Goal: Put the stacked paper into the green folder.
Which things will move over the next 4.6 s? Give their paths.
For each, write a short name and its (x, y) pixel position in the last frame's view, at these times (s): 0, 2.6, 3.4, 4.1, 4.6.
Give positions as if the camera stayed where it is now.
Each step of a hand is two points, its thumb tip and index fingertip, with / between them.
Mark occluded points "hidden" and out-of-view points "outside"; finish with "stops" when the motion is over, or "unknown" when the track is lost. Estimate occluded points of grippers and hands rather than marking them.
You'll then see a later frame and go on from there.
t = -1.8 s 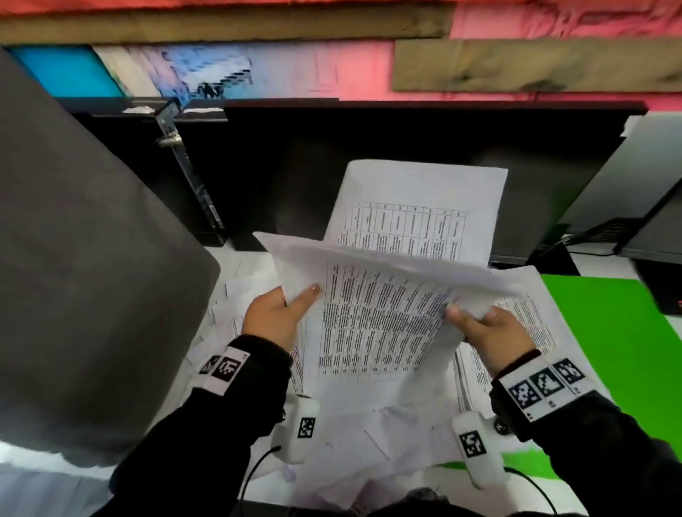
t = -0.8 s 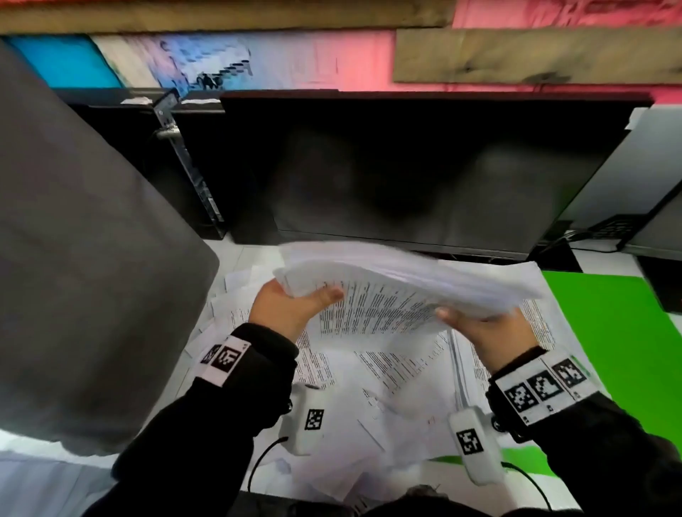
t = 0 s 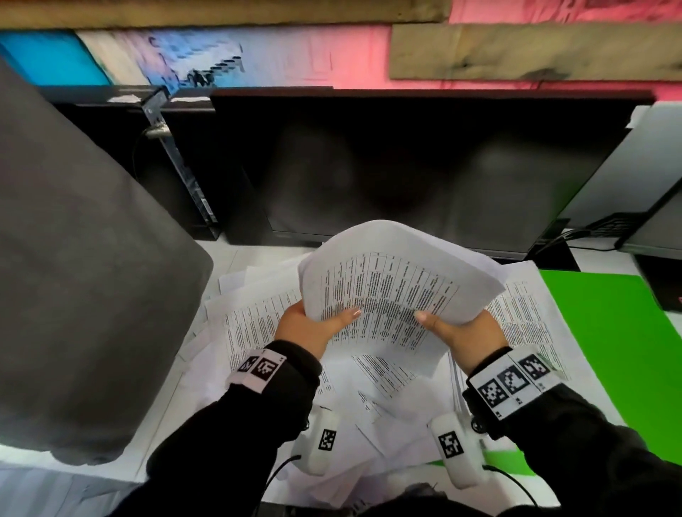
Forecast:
bundle of printed sheets: (392, 296) (513, 332) stops
bundle of printed sheets: (256, 325) (256, 325) (220, 326) (239, 326) (330, 339)

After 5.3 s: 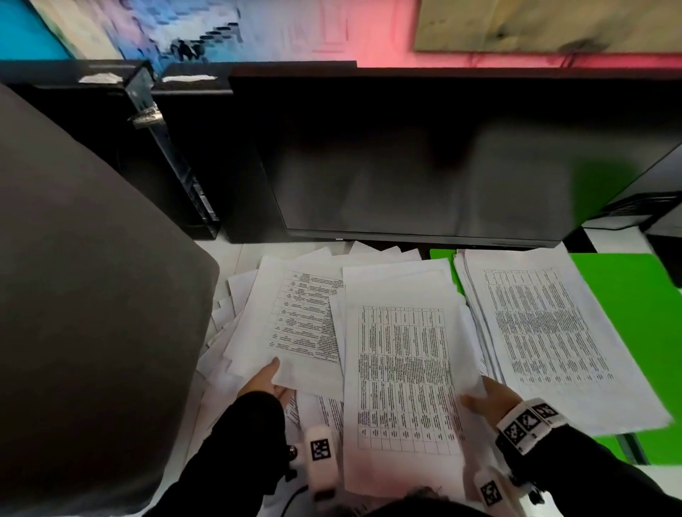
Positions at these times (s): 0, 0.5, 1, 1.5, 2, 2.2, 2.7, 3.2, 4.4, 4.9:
bundle of printed sheets: (403, 373) (407, 370) (413, 367) (363, 360) (372, 380) (367, 373) (392, 265) (417, 324) (398, 312) (419, 335)
left hand: (282, 358)/(284, 363) (236, 308)/(227, 308) (133, 239)/(144, 249) (278, 291)/(264, 306) (334, 395)/(310, 380) (335, 389)/(309, 375) (365, 329)/(344, 305) (376, 308)/(352, 291) (344, 306)/(321, 298) (375, 349)/(372, 329)
right hand: (463, 401)/(469, 384) (468, 400)/(472, 385) (469, 356)/(469, 345) (453, 375)/(444, 357) (440, 369)/(445, 374) (436, 391)/(449, 389) (486, 318)/(492, 299) (486, 337)/(485, 320) (467, 345)/(465, 327) (492, 343)/(491, 331)

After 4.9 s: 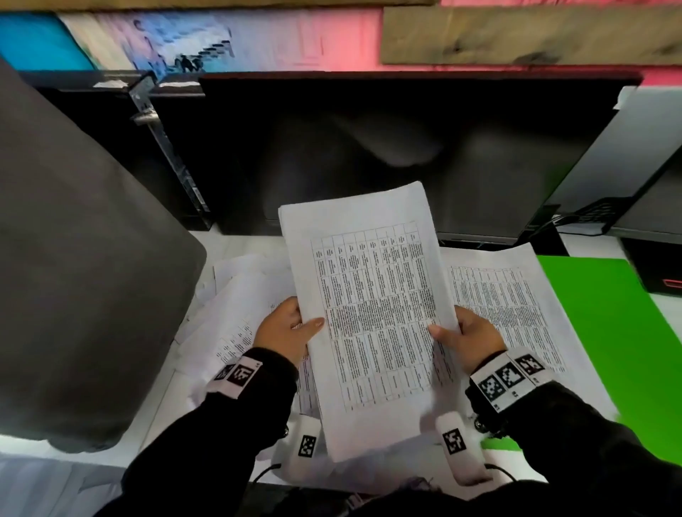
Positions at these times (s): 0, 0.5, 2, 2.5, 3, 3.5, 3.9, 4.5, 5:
bundle of printed sheets: (373, 317) hidden (511, 324) stops
bundle of printed sheets: (329, 369) (329, 369) (329, 369) (294, 316) (222, 314) (227, 308) (276, 301) (242, 192) (230, 206)

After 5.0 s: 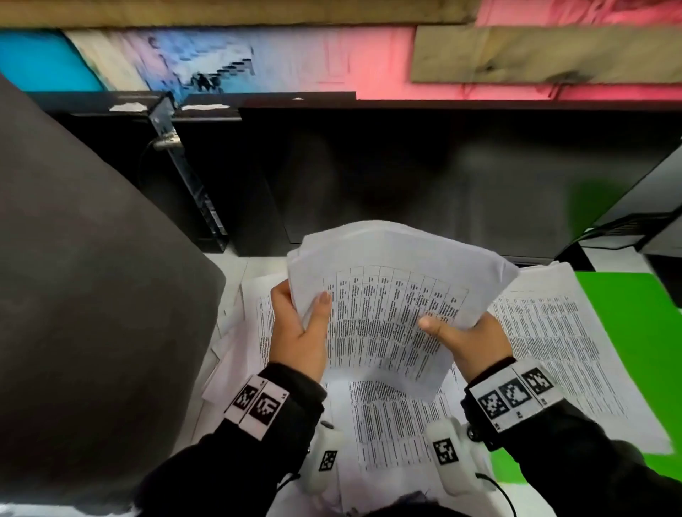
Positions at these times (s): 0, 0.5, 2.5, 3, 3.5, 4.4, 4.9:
bundle of printed sheets: (389, 309) (390, 308) hidden hidden (547, 346) stops
bundle of printed sheets: (396, 418) (396, 418) (396, 418) (396, 418) (396, 418) (371, 391) (355, 389)
left hand: (327, 288)/(315, 276) (326, 305)/(320, 286) unknown

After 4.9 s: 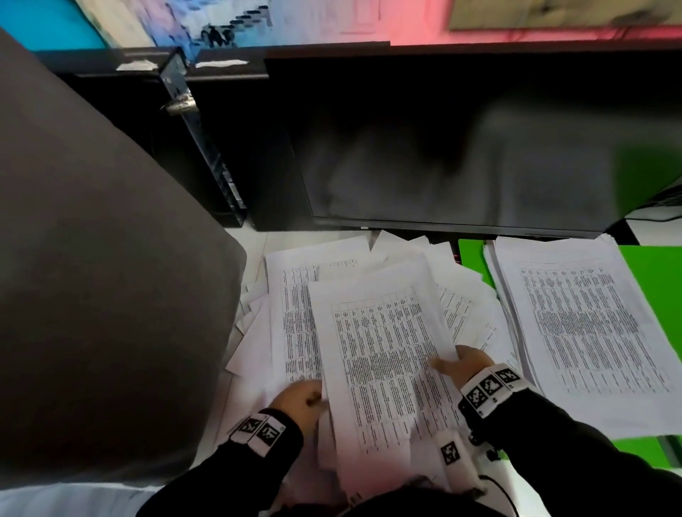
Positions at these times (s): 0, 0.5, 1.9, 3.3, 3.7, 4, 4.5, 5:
bundle of printed sheets: (386, 368) (408, 369) (423, 347) (379, 350) (406, 307) (437, 225) (431, 270) (430, 274)
left hand: (321, 400)/(326, 406) (311, 359)/(303, 356) (278, 340)/(288, 331) (314, 329)/(303, 325) (341, 284)/(346, 257) (370, 252)/(368, 225) (370, 269)/(383, 259) (372, 292)/(371, 274)
right hand: (429, 358)/(443, 362) (458, 367)/(469, 358) (472, 320)/(472, 307) (431, 351)/(428, 322) (460, 307)/(471, 318) (500, 268)/(506, 246) (496, 274)/(496, 251) (493, 288)/(488, 271)

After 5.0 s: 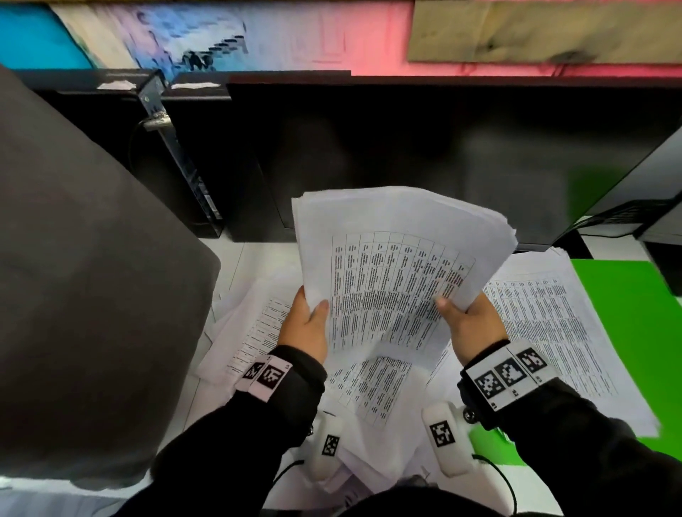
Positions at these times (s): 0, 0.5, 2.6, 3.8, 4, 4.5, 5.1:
bundle of printed sheets: (392, 282) (392, 277) (539, 332) stops
bundle of printed sheets: (371, 386) (371, 386) (371, 386) (318, 357) (297, 359) (304, 352) (315, 340)
left hand: (326, 296)/(328, 279) (326, 279)/(326, 267) unknown
right hand: (437, 293)/(435, 278) (458, 322)/(454, 311) unknown

